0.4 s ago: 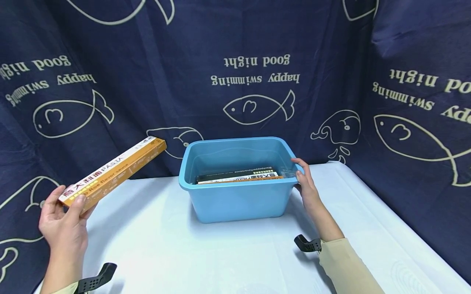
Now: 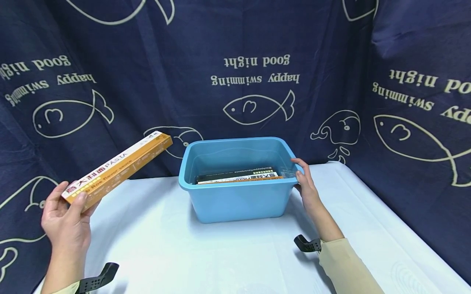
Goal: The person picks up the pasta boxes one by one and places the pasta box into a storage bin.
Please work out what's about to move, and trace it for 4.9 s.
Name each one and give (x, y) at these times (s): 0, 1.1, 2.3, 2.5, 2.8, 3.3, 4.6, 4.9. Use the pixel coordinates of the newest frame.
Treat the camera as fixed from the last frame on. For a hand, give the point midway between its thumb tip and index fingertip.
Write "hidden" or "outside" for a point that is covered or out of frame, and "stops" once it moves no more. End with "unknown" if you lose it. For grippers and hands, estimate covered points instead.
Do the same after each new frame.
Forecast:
orange and white pasta box: (119, 168) (155, 166) (185, 156) (188, 156) (197, 155) (208, 158) (220, 161) (223, 161)
left hand: (75, 188) (111, 178) (141, 159) (146, 157) (156, 153) (171, 149) (189, 147) (190, 148)

